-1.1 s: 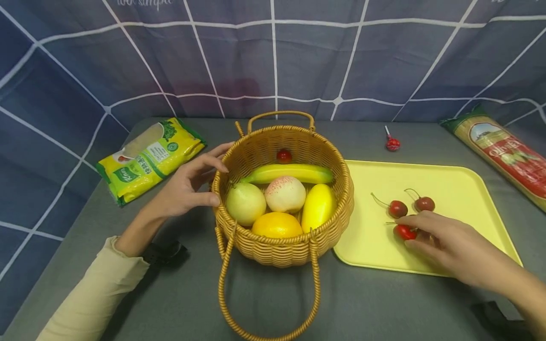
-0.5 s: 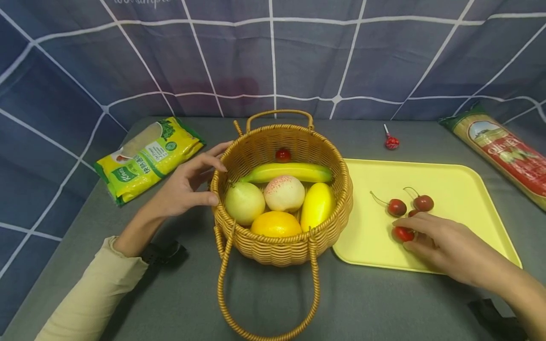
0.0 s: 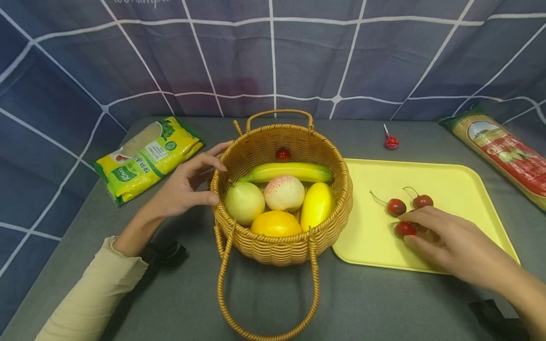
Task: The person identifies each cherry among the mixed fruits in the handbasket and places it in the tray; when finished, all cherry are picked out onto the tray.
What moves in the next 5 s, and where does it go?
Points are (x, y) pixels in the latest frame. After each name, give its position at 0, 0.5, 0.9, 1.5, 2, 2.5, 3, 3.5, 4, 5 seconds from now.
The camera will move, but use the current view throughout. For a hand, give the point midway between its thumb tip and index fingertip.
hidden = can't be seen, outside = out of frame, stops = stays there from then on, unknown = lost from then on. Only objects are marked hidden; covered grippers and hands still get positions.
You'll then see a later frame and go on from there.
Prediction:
red cherry: (283, 154) (283, 154) (283, 154) (283, 154) (283, 154) (282, 157) (281, 159) (280, 161) (281, 162) (273, 159)
right hand: (406, 236) (395, 223) (370, 197) (284, 154) (271, 167) (265, 170) (264, 170) (271, 172) (276, 173) (266, 167)

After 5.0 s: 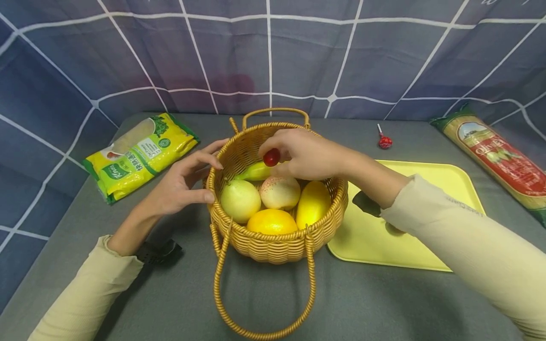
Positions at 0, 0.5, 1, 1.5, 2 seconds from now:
red cherry: (271, 157) (295, 159) (365, 172) (428, 190) hidden
right hand: (263, 165) (288, 165) (360, 177) (425, 191) unknown

